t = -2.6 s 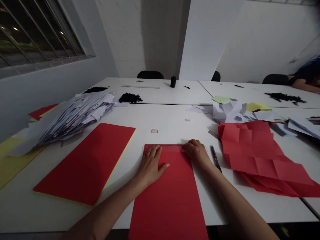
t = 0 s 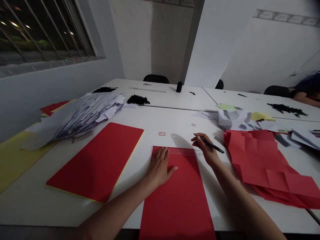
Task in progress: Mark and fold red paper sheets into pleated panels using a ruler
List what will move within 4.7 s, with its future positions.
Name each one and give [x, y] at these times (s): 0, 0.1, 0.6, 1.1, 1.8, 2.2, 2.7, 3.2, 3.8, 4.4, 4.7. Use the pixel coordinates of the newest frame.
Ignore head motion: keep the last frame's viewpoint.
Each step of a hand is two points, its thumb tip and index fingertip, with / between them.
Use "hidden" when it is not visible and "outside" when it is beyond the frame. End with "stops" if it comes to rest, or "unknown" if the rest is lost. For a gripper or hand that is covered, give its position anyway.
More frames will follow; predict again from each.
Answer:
red paper sheet: [176, 193] [176, 192] [175, 189] [176, 186] [177, 190] [177, 190] [176, 189] [175, 186] stops
black pen: [211, 145] [204, 145] [204, 146] [201, 148] [201, 149] [202, 148] [190, 136] [182, 135] stops
right hand: [198, 138]/[195, 136] [192, 137]/[190, 136] [198, 142]/[197, 140] [195, 144]/[196, 141] [195, 146]/[196, 143] [196, 145]/[195, 142] [178, 136]/[178, 139] [171, 139]/[175, 142] stops

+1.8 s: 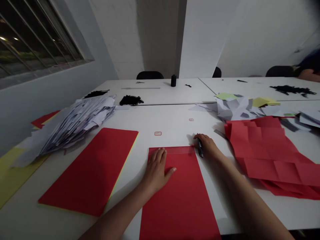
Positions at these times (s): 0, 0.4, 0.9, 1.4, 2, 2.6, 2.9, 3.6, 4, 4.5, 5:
red paper sheet: [177, 194] [177, 195] [175, 194] [174, 190] [175, 190] [175, 190] [175, 190] [176, 195] [175, 193] [171, 188] [170, 189]
clear plastic ruler: [181, 150] [181, 150] [180, 150] [180, 150] [181, 149] [180, 149] [180, 149] [181, 151] [196, 151] [203, 147] [207, 150]
black pen: [199, 147] [201, 146] [185, 135] [177, 134] [176, 135] [176, 135] [176, 135] [178, 154] [199, 155] [207, 149] [207, 150]
left hand: [174, 168]/[167, 152] [174, 168]/[168, 152] [174, 168]/[168, 152] [174, 167]/[168, 151] [174, 167]/[168, 151] [175, 167]/[168, 151] [174, 166]/[168, 151] [174, 168]/[168, 152] [172, 166]/[169, 153] [170, 164]/[171, 155] [186, 163]/[185, 152]
right hand: [194, 143]/[194, 140] [194, 142]/[194, 139] [173, 136]/[173, 138] [166, 139]/[171, 142] [167, 141]/[172, 143] [167, 141]/[172, 143] [167, 141]/[172, 143] [171, 149]/[164, 148] [190, 151]/[183, 149] [202, 148]/[193, 142] [199, 150]/[192, 143]

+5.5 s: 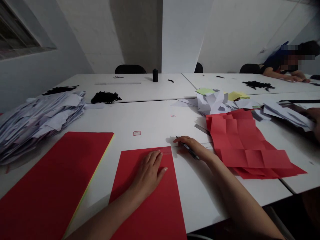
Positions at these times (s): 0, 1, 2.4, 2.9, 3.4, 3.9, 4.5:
red paper sheet: [147, 196] [147, 196] [147, 197] [147, 202] [147, 201] [146, 201] [146, 204]
black pen: [187, 148] [186, 148] [187, 148] [172, 136] [163, 137] [162, 137] [180, 125]
right hand: [181, 149]/[174, 144] [180, 149]/[173, 142] [181, 149]/[173, 143] [158, 141]/[158, 142] [152, 143]/[158, 145] [152, 143]/[157, 145] [166, 122]/[167, 122]

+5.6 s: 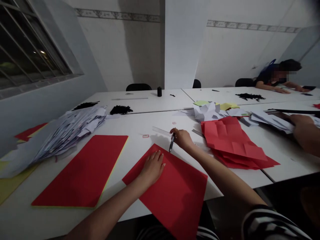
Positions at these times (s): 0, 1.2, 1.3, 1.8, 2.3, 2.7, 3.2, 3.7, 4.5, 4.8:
red paper sheet: [169, 188] [167, 184] stops
clear plastic ruler: [173, 135] [175, 155] stops
black pen: [171, 142] [173, 163] [175, 162] [176, 160] stops
left hand: [163, 163]/[163, 155] [159, 159]/[159, 152] [159, 159]/[159, 152] [159, 159]/[159, 151] [159, 159]/[159, 151] [159, 159]/[158, 150] [158, 158]/[158, 150] [159, 158]/[158, 150] [158, 158]/[161, 152] [158, 158]/[160, 152]
right hand: [173, 137]/[171, 134] [173, 154]/[169, 156] [175, 154]/[170, 155] [179, 153]/[172, 155] stops

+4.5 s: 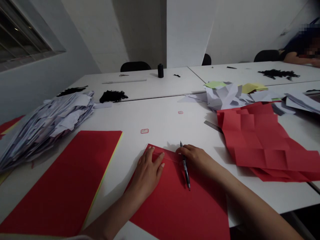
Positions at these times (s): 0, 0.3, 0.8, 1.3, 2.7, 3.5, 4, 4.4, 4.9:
red paper sheet: [174, 198] [174, 198] [175, 200] [174, 200] [174, 199] [173, 200] [171, 200] [168, 200] [169, 196]
clear plastic ruler: [184, 159] [184, 160] [184, 160] [184, 161] [184, 160] [190, 165] [204, 173] [200, 169] [200, 166]
black pen: [185, 166] [185, 166] [187, 163] [178, 135] [178, 137] [193, 176] [213, 188] [197, 171] [200, 167]
left hand: [160, 163]/[164, 154] [161, 163]/[163, 154] [161, 163]/[164, 154] [161, 163]/[164, 155] [161, 163]/[164, 154] [162, 162]/[161, 151] [157, 162]/[158, 155] [171, 172]/[171, 159] [171, 171]/[172, 157]
right hand: [189, 156]/[178, 158] [189, 157]/[179, 158] [187, 155]/[176, 151] [166, 144]/[169, 143] [166, 145]/[172, 147] [182, 168]/[173, 166] [202, 176]/[191, 173] [185, 169]/[182, 163] [188, 166]/[183, 161]

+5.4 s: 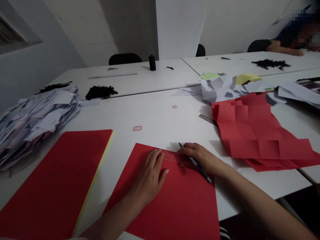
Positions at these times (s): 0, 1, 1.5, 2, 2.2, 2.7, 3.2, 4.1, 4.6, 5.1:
black pen: [195, 163] [195, 163] [197, 159] [207, 143] [208, 142] [206, 143] [197, 141] [189, 138] stops
right hand: [184, 162]/[177, 157] [184, 162]/[177, 157] [184, 157]/[177, 152] [190, 139]/[184, 139] [191, 138]/[185, 139] [190, 139]/[184, 140] [179, 147]/[181, 146] [176, 146]/[184, 147] stops

